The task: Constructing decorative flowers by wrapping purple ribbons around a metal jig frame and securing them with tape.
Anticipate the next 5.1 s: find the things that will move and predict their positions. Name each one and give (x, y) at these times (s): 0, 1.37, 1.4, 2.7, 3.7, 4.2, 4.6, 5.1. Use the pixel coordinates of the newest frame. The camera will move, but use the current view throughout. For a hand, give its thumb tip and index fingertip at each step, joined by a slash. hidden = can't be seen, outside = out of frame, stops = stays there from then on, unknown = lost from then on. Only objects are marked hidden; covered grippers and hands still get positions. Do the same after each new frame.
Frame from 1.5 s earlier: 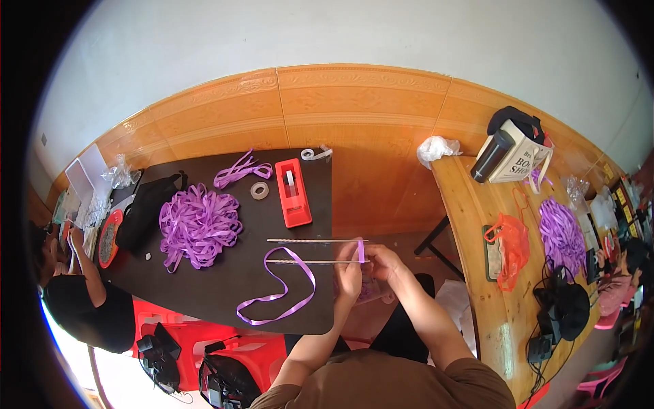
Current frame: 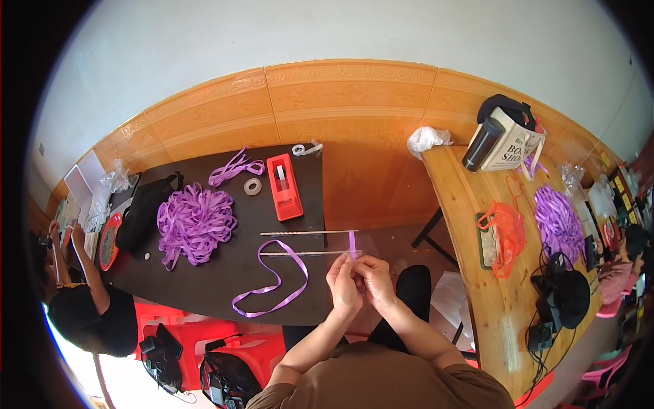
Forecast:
left hand: (347, 258)/(356, 255) (334, 250)/(358, 246) (334, 250)/(358, 245) (333, 247)/(354, 252) (347, 241)/(348, 243) (347, 241)/(348, 243) (345, 243)/(347, 246) (353, 248)/(353, 251)
right hand: (355, 262)/(353, 267) (287, 188)/(288, 193) (287, 191)/(288, 196) (358, 237)/(360, 243) (352, 234)/(361, 242) (367, 228)/(366, 243) (365, 243)/(363, 244) (352, 246)/(348, 246)

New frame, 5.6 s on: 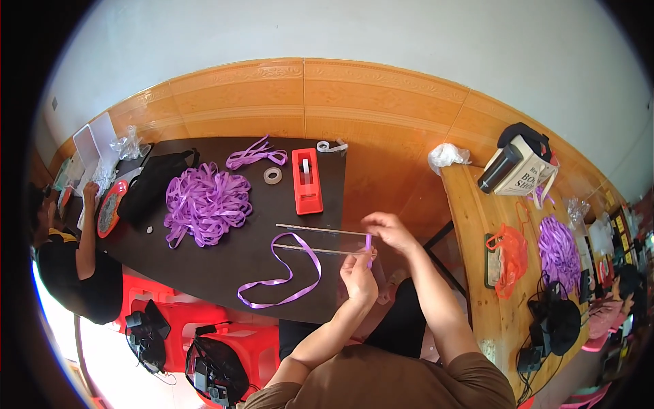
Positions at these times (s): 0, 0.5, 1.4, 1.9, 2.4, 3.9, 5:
purple ribbon: (286, 273) (286, 273) (286, 273) (286, 273) (286, 273) (304, 276) (367, 312)
left hand: (366, 252)/(367, 257) (366, 253)/(367, 255) (366, 252)/(367, 254) (364, 252)/(365, 255) (361, 252)/(360, 247) (347, 310)/(348, 305) (383, 296)/(392, 288)
right hand: (366, 231)/(359, 224) (364, 243)/(349, 227) (360, 247)/(363, 246) (371, 247)/(368, 247) (364, 244)/(352, 231) (377, 293)/(366, 278) (392, 312)/(386, 276)

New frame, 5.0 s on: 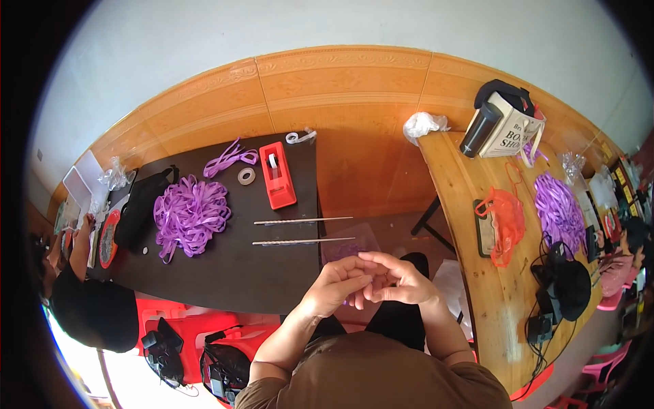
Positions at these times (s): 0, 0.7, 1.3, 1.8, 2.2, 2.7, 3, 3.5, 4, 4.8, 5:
purple ribbon: (353, 298) (369, 274) (367, 275) (363, 249) (349, 238) (350, 246) (348, 254) (348, 253) (343, 258) stops
left hand: (367, 279)/(376, 269) (362, 275)/(369, 269) (360, 276)/(367, 268) (365, 263)/(371, 259) (350, 244)/(357, 242) (351, 257)/(357, 254) (350, 263)/(356, 260) (348, 275)/(349, 273) (340, 297)/(346, 295) (348, 297)/(351, 293) (348, 297)/(349, 294)
right hand: (379, 295)/(367, 258) (376, 280)/(370, 256) (373, 271)/(371, 263) (371, 230)/(366, 226) (352, 216)/(346, 214) (351, 273)/(348, 274) (349, 287)/(352, 293) (348, 286)/(347, 290) (347, 283)/(347, 284) (346, 298)/(345, 301) (347, 299)/(347, 302)

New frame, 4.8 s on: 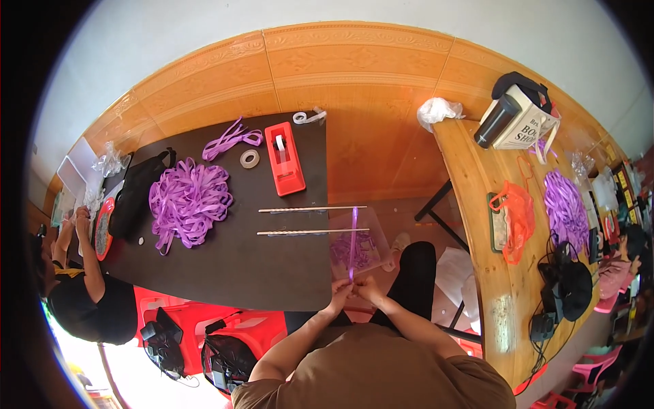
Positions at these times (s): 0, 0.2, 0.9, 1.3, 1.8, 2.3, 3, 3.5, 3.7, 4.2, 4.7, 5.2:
purple ribbon: (353, 245) (352, 246) (357, 263) (359, 251) (357, 243) (346, 187) (356, 218) (357, 236) (353, 242) (355, 246) (357, 245) (354, 200)
left hand: (352, 287)/(356, 283) (353, 286)/(353, 283) (357, 247)/(357, 239) (359, 251)/(368, 248) (359, 255)/(369, 253) (316, 270)/(311, 241) (356, 219)/(351, 205) (360, 245)/(367, 244) (357, 270)/(366, 270) (357, 285)/(368, 287) (349, 276)/(362, 277) (354, 233)/(356, 225)
right hand: (349, 287)/(349, 290) (350, 288)/(350, 291) (358, 316)/(355, 316) (358, 309)/(355, 309) (373, 244)/(373, 232) (351, 195)/(351, 203) (351, 210)/(348, 211) (367, 259)/(367, 265) (378, 252)/(378, 246) (365, 270)/(356, 260) (360, 252)/(356, 246) (349, 193)/(352, 196)

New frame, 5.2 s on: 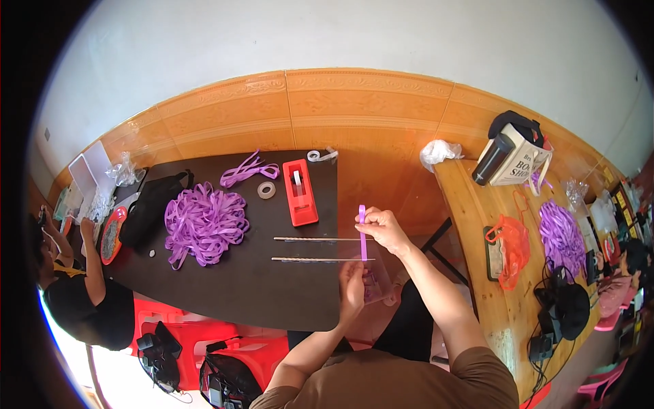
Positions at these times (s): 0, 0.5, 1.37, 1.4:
purple ribbon: (363, 233) (363, 250) stops
left hand: (361, 264)/(363, 257) (363, 247)/(357, 235) (361, 260)/(365, 255) (361, 260)/(365, 256)
right hand: (358, 227)/(361, 229) (365, 244)/(357, 244) (365, 271)/(362, 268) (365, 271)/(362, 269)

